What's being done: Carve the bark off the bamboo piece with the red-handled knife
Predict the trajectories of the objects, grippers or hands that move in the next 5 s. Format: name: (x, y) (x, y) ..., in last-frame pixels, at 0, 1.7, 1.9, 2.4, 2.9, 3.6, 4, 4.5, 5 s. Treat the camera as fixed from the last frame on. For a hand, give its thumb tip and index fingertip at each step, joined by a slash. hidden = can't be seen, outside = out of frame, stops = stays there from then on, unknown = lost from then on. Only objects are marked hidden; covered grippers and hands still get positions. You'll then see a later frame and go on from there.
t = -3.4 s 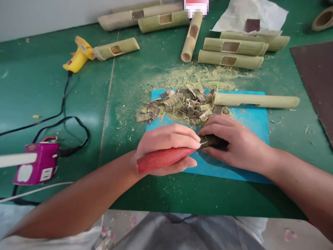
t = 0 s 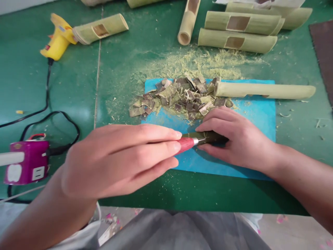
red-handled carving knife: hidden (151, 151) (168, 150) (164, 144) (157, 144) (159, 140) stops
dark green bamboo piece with bark: (200, 138) (192, 139) (195, 139) (195, 138) (194, 138) (196, 137) (197, 137) (195, 138) (194, 139)

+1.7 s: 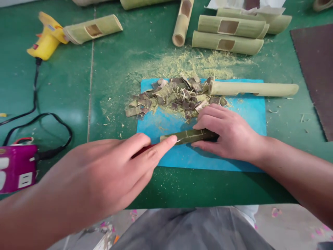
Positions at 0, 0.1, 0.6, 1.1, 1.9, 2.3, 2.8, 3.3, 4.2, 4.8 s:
red-handled carving knife: (150, 149) (167, 147) (163, 141) (156, 141) (158, 137) (159, 137) (160, 137) (160, 137) (170, 142) (162, 141)
left hand: (144, 159)/(175, 142) (152, 153)/(178, 135) (163, 145)/(174, 134) (157, 149)/(166, 149) (170, 139)/(174, 141) unknown

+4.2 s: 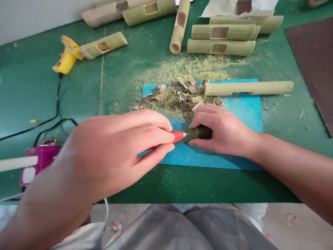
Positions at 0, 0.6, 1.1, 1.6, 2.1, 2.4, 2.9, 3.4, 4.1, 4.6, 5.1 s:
red-handled carving knife: (164, 139) (155, 138) (155, 140) (154, 142) (153, 143) (150, 146) (150, 140) (150, 138) (155, 137) (148, 138) (145, 133)
dark green bamboo piece with bark: (190, 134) (190, 134) (190, 134) (193, 133) (194, 132) (192, 133) (193, 133) (191, 134) (199, 132) (190, 134) (189, 134)
left hand: (166, 135)/(173, 143) (175, 152)/(184, 127) unknown

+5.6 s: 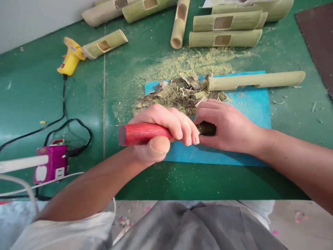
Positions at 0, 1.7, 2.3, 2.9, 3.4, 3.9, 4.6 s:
red-handled carving knife: (158, 133) (154, 132) (154, 117) (161, 127) (160, 128) (160, 132) (152, 138)
dark green bamboo piece with bark: (202, 129) (190, 132) (190, 133) (191, 133) (191, 133) (197, 131) (195, 130)
left hand: (162, 144)/(175, 148) (160, 121)/(172, 124) (174, 131)/(175, 101) (181, 135)/(182, 127) (187, 136)/(185, 130) (196, 134)/(192, 132) (188, 132)/(184, 139)

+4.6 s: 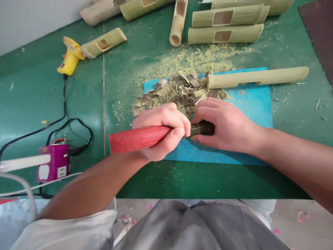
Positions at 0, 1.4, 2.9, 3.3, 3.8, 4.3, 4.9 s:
red-handled carving knife: (150, 137) (150, 134) (148, 140) (141, 131) (157, 132) (142, 133) (137, 129)
dark green bamboo piece with bark: (195, 129) (192, 132) (195, 130) (193, 130) (202, 129) (191, 130) (190, 131)
left hand: (186, 131)/(182, 138) (172, 141)/(186, 134) (185, 133)/(179, 143) (175, 128)/(177, 135) (193, 130)/(190, 137) (180, 130)/(173, 141) (177, 127)/(172, 137)

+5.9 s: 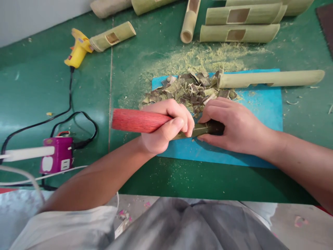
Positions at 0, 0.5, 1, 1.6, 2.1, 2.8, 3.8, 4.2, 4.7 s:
red-handled carving knife: (152, 123) (150, 127) (146, 126) (152, 133) (165, 130) (162, 130) (169, 139) (151, 141) (167, 134)
dark green bamboo piece with bark: (198, 129) (198, 129) (197, 130) (199, 129) (210, 129) (210, 129) (213, 130) (200, 131) (212, 130)
left hand: (192, 123)/(185, 133) (190, 125)/(182, 136) (193, 126)/(181, 138) (198, 131)/(186, 141) (204, 133)/(197, 137) (201, 135)/(195, 139) (210, 136)/(202, 143) (199, 135)/(187, 145) (212, 145)/(201, 142)
right hand: (200, 135)/(204, 129) (201, 135)/(205, 129) (200, 135)/(204, 129) (200, 135)/(205, 130) (202, 134)/(209, 130) (202, 135)/(207, 132) (202, 133)/(211, 132) (202, 136)/(206, 132) (201, 132)/(211, 132)

